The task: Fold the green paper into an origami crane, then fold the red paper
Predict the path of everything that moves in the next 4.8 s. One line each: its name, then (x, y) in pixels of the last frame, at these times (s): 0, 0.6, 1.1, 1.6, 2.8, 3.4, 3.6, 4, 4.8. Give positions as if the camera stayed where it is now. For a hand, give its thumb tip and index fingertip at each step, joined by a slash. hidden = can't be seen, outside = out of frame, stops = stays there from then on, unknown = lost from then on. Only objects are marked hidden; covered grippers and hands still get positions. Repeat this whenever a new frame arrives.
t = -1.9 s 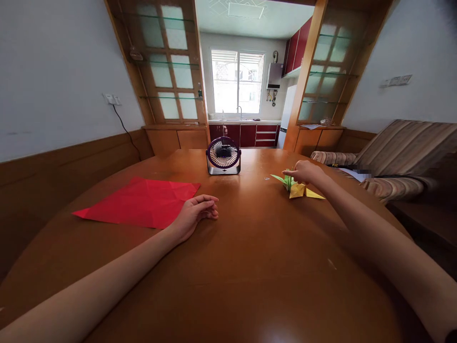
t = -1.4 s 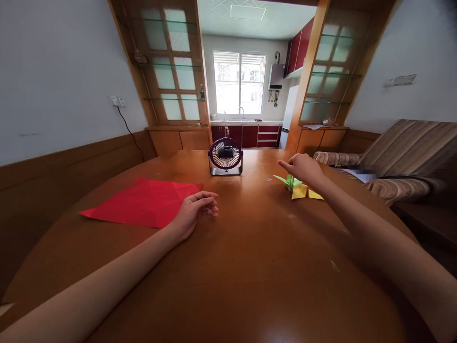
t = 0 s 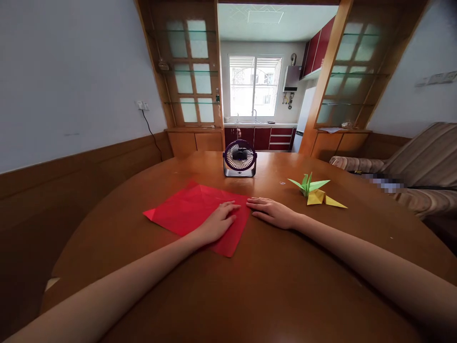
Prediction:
red paper sheet: (202, 212) (203, 214) (204, 213) (214, 216) (224, 218) (221, 217) (221, 218) (221, 217) (228, 206)
left hand: (235, 216)/(242, 207) (221, 206)/(217, 195) (202, 196)/(192, 189) (218, 207)/(204, 194) (222, 199)/(205, 190) (206, 195)/(188, 188) (198, 195)/(180, 189) (222, 205)/(219, 195) (226, 213)/(230, 211)
right hand: (254, 215)/(244, 205) (254, 215)/(245, 207) (255, 215)/(246, 207) (255, 207)/(253, 206) (245, 222)/(245, 203) (246, 223)/(245, 204) (246, 223)/(245, 203) (246, 222)/(247, 203) (258, 210)/(252, 209)

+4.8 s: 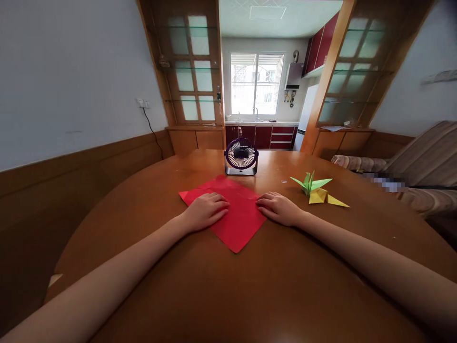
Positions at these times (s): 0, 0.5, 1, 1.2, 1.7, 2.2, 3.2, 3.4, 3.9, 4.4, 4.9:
red paper sheet: (229, 204) (233, 198) (233, 198) (233, 198) (234, 198) (234, 204) (238, 202) (238, 204) (240, 209) (243, 207) (251, 208)
left hand: (227, 211)/(232, 208) (234, 240)/(243, 208) (239, 248)/(246, 231) (238, 227)/(243, 229) (222, 191)/(222, 196) (226, 192)/(225, 197) (213, 191)/(212, 194) (214, 195)/(211, 198) (215, 203)/(211, 202) (220, 195)/(214, 193) (225, 198)/(222, 195)
right hand: (259, 208)/(254, 207) (264, 204)/(260, 205) (265, 204)/(260, 205) (264, 204)/(260, 205) (266, 210)/(260, 205) (268, 214)/(260, 207) (271, 191)/(276, 198) (270, 192)/(272, 197) (270, 194)/(266, 183) (272, 189)/(269, 185) (274, 186)/(270, 187)

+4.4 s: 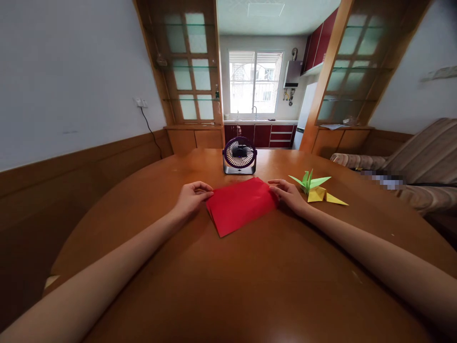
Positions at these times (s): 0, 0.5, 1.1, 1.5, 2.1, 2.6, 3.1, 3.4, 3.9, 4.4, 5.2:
left hand: (217, 194)/(211, 192) (222, 197)/(219, 194) (221, 194)/(214, 183) (220, 196)/(215, 184) (221, 197)/(217, 187) (219, 195)/(213, 186) (220, 198)/(216, 188) (221, 194)/(217, 189) (221, 193)/(216, 189) stops

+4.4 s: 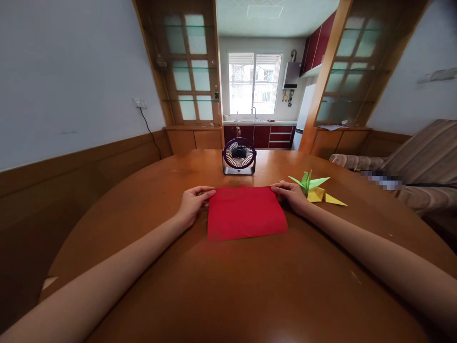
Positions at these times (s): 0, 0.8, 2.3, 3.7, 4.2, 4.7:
left hand: (218, 191)/(214, 191) (215, 191)/(213, 192) (258, 224)/(248, 200) (237, 211)/(237, 200) (240, 212)/(230, 197) (236, 211)/(231, 198)
right hand: (272, 189)/(271, 188) (270, 191)/(270, 192) (266, 197)/(258, 187) (243, 217)/(241, 202) (243, 218)/(246, 200) (246, 220)/(248, 199)

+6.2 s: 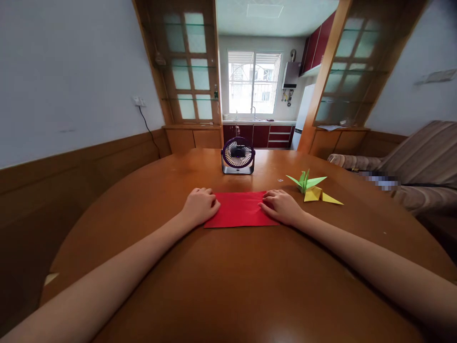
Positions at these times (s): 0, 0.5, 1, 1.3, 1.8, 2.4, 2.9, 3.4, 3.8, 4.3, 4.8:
left hand: (218, 200)/(213, 206) (241, 218)/(240, 202) (238, 219)/(236, 201) (231, 215)/(227, 198) (210, 198)/(209, 189) (238, 223)/(241, 220) (230, 212)/(231, 214) (232, 221)/(234, 223) (236, 228)/(237, 232) (242, 221)/(239, 225) (245, 221)/(239, 222)
right hand: (260, 204)/(262, 205) (244, 218)/(245, 198) (247, 217)/(247, 199) (256, 210)/(254, 198) (262, 203)/(259, 200) (261, 205)/(260, 203) (259, 227)/(247, 210) (262, 218)/(252, 215) (266, 212)/(260, 211) (265, 207)/(271, 213) (259, 204)/(266, 211)

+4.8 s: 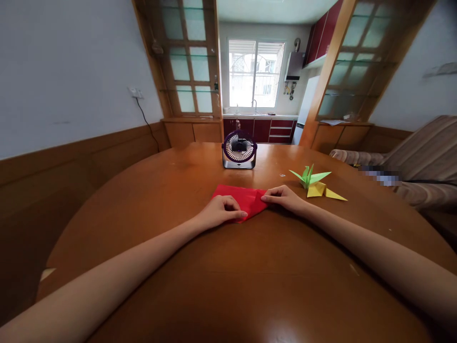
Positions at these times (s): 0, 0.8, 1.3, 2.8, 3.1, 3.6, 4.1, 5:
left hand: (247, 216)/(241, 218) (245, 217)/(239, 217) (245, 219)/(240, 218) (247, 222)/(247, 218) (247, 221)/(248, 219) (244, 222)/(247, 220) (245, 222)/(248, 213) (248, 219)/(248, 212)
right hand: (262, 199)/(269, 207) (257, 197)/(260, 204) (256, 196)/(259, 204) (253, 201)/(246, 200) (253, 201)/(246, 198) (253, 200)/(246, 198) (253, 201)/(246, 199) (254, 199)/(255, 200)

